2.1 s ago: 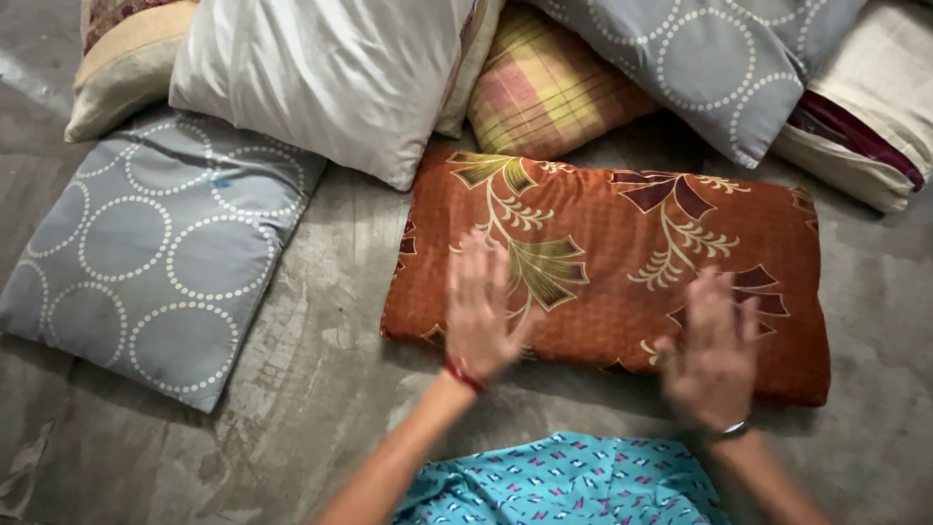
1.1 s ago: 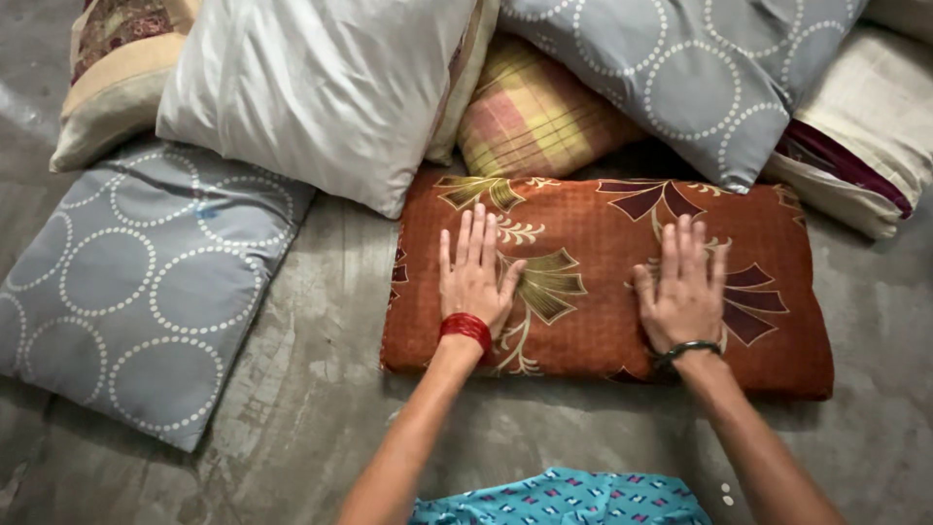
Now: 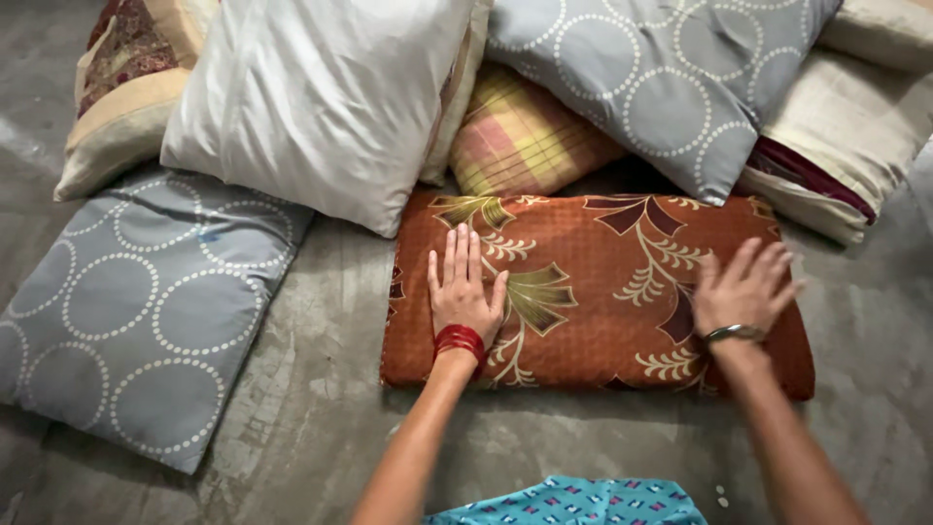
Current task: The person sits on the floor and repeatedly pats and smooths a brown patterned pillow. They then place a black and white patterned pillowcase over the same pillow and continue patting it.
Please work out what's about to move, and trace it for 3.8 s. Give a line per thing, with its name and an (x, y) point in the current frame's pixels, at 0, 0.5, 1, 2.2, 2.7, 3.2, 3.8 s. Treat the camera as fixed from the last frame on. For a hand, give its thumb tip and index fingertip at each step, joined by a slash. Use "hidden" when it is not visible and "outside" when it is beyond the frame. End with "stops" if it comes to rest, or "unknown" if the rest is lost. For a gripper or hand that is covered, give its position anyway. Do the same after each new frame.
left hand: (504, 273)/(472, 230) (505, 272)/(472, 230) (503, 273)/(471, 233) (521, 288)/(488, 241) (513, 272)/(497, 228) (567, 243)/(540, 195) (455, 255)/(425, 221)
right hand: (711, 254)/(758, 230) (565, 272)/(568, 226) (679, 266)/(722, 228) (710, 257)/(761, 230) (629, 277)/(644, 238) stops

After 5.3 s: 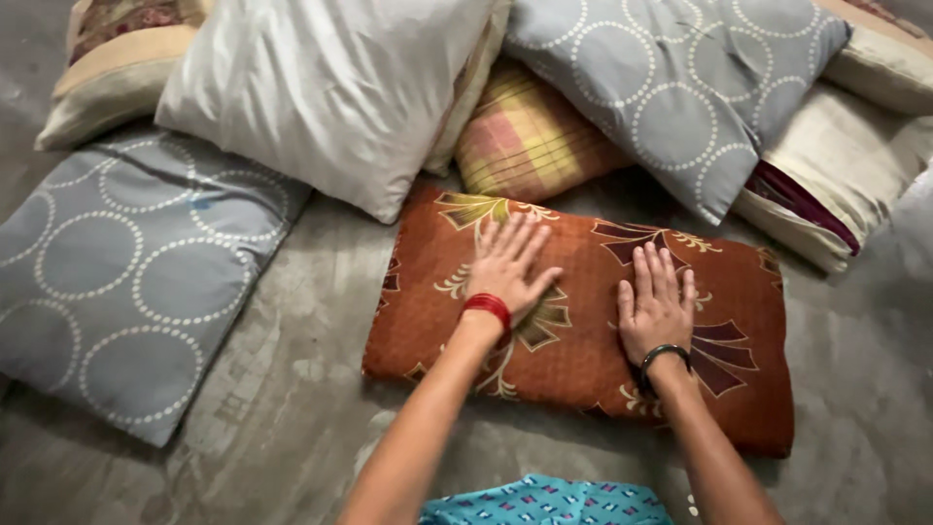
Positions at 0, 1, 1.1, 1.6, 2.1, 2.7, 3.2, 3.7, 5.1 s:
left hand: (557, 271)/(543, 223) (536, 278)/(526, 234) (536, 280)/(524, 236) (533, 280)/(520, 238) (533, 282)/(523, 239) (531, 281)/(521, 239) (534, 282)/(524, 238) (532, 281)/(520, 240) (877, 377)/(894, 314)
right hand: (624, 285)/(641, 249) (641, 263)/(657, 229) (682, 270)/(700, 239) (635, 307)/(679, 274) (698, 337)/(722, 298) (546, 303)/(552, 256) (732, 272)/(758, 250) (760, 357)/(783, 335) outside

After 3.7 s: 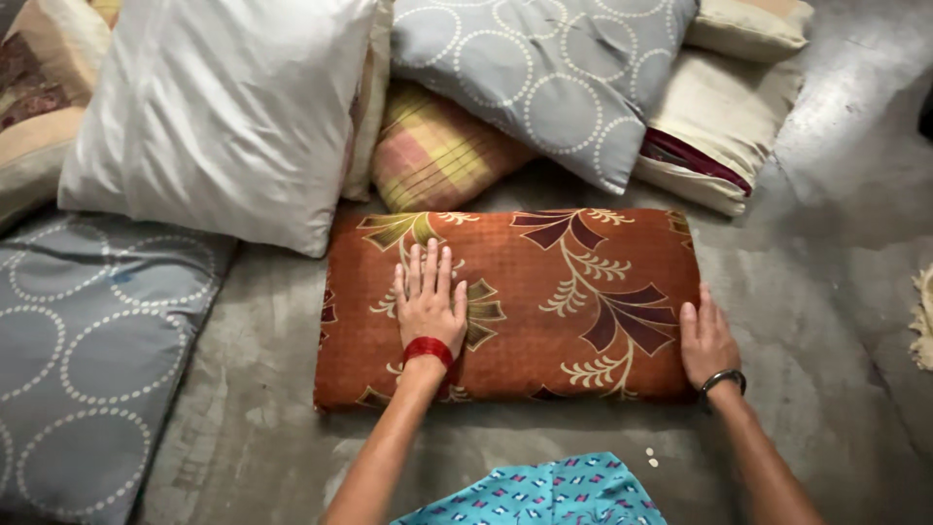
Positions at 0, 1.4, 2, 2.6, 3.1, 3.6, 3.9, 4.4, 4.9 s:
black and white floral pillowcase: hidden outside outside (732, 171) (544, 106) (527, 133) (520, 126) (559, 88) (522, 270)
left hand: (463, 283)/(443, 247) (788, 302)/(790, 243) (819, 362)/(843, 290) (731, 281)/(706, 228) (469, 59)/(468, 33) (462, 2)/outside outside outside (414, 150)/(388, 159)
right hand: (688, 307)/(706, 283) outside (830, 363)/(841, 347) (781, 109)/(752, 116) outside (569, 100)/(570, 30) (705, 4)/(682, 6) outside (625, 183)/(613, 191)

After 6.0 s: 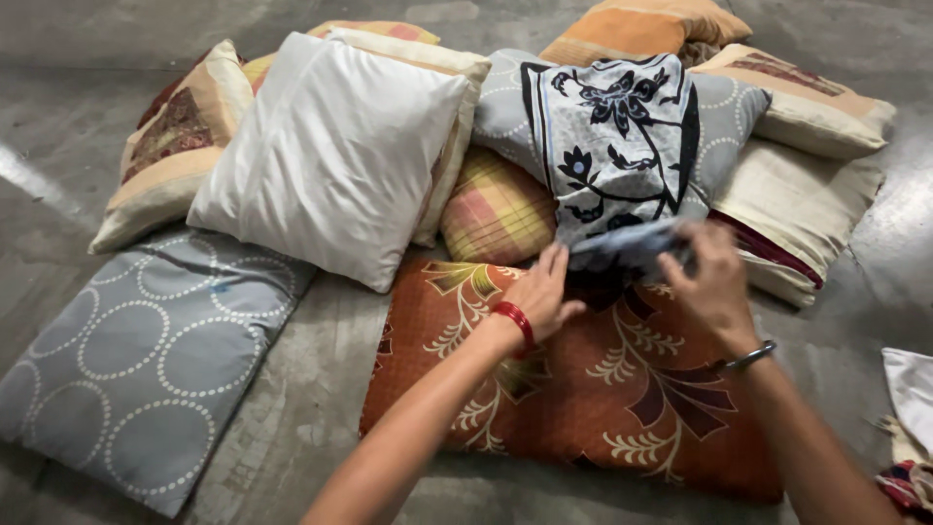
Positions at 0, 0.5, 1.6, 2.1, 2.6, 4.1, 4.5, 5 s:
brown floral patterned pillow: (571, 372) (571, 372) (594, 388) (658, 420) (659, 419) (657, 424) (663, 417) (680, 395)
black and white floral pillowcase: (615, 160) (616, 175) (616, 175) (615, 178) (617, 182) (613, 183) (608, 168) (613, 152)
left hand: (585, 308)/(564, 247) (512, 449)/(569, 372) (555, 407)/(559, 401) (553, 289)/(556, 284) (557, 287)/(562, 274) (547, 270)/(552, 272) (544, 237)/(546, 226) (517, 243)/(552, 231)
right hand: (663, 261)/(672, 236) (568, 356)/(572, 287) (565, 426)/(558, 350) (667, 445)/(642, 380) (650, 431)/(658, 360) (648, 428)/(664, 372) (654, 437)/(682, 369) (667, 420)/(706, 347)

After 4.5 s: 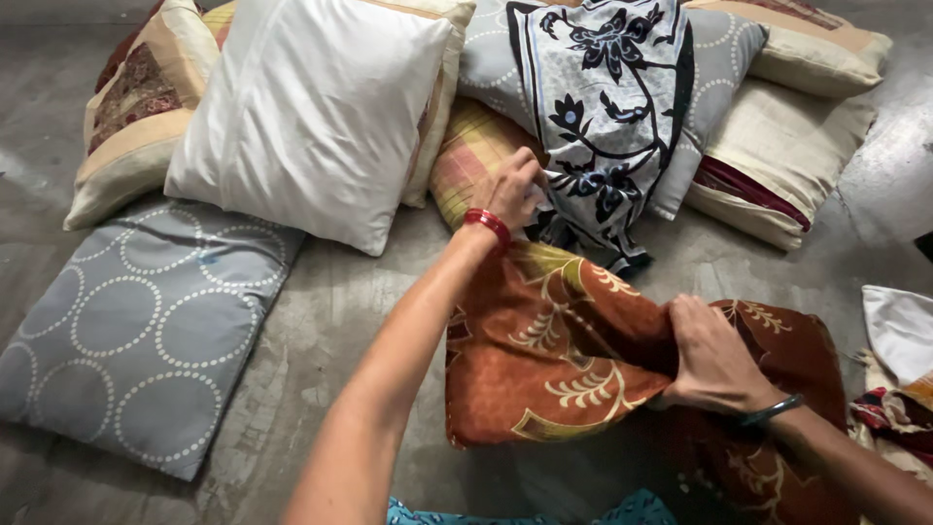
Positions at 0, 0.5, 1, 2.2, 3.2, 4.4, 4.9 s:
brown floral patterned pillow: (656, 365) (673, 343) (706, 349) (754, 340) (723, 337) (737, 357) (707, 352)
black and white floral pillowcase: (601, 120) (606, 102) (607, 100) (616, 127) (601, 120) (594, 161) (588, 153)
left hand: (537, 194)/(539, 183) (509, 201)/(545, 188) (495, 177)/(547, 141) (572, 310)/(630, 240) (529, 321)/(529, 313) (581, 349)/(563, 345) (488, 234)/(483, 242)
right hand: (647, 383)/(675, 318) (660, 367)/(698, 295) (697, 375)/(717, 294) (713, 301)/(764, 265) (692, 305)/(758, 270) (679, 323)/(744, 260) (655, 328)/(725, 287)

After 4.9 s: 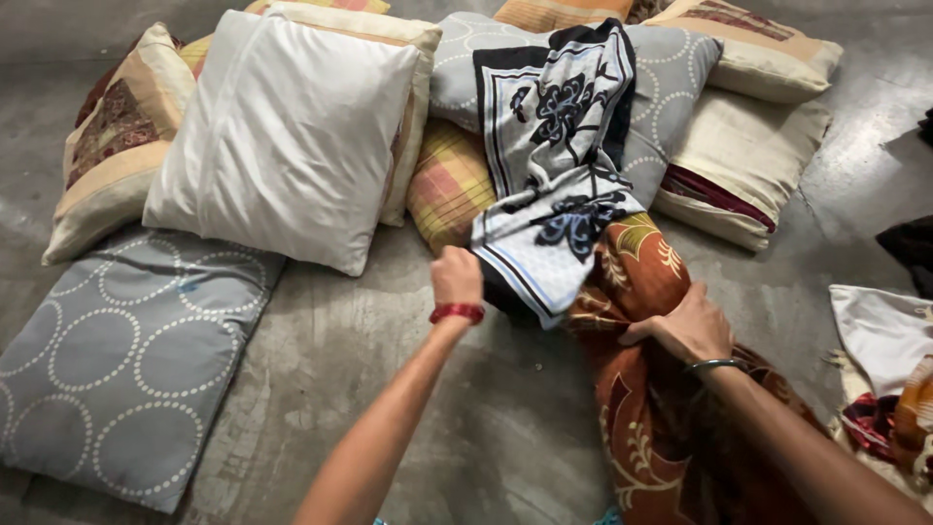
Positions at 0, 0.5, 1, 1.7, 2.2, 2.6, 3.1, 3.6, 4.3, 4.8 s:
brown floral patterned pillow: (678, 357) (667, 343) (659, 340) (715, 331) (719, 344) (709, 344) (695, 378) stops
black and white floral pillowcase: (557, 168) (539, 166) (531, 139) (674, 144) (657, 187) (635, 207) (626, 241) (628, 251) (629, 262) (609, 265)
left hand: (466, 250)/(462, 258) (473, 291)/(465, 298) (564, 161)/(560, 155) (568, 222)/(597, 163) (587, 293)/(581, 293) (557, 313)/(554, 307) (571, 309)/(552, 311) (547, 286)/(538, 284) (493, 272)/(490, 274) (574, 310)/(550, 299)
right hand: (630, 335)/(695, 292) (612, 317)/(681, 277) (602, 314)/(640, 240) (673, 276)/(712, 265) (707, 264)/(740, 266) (696, 249)/(733, 241) (742, 298)/(755, 288) (721, 240)/(708, 247) (716, 195)/(725, 202) (691, 287)/(708, 265)

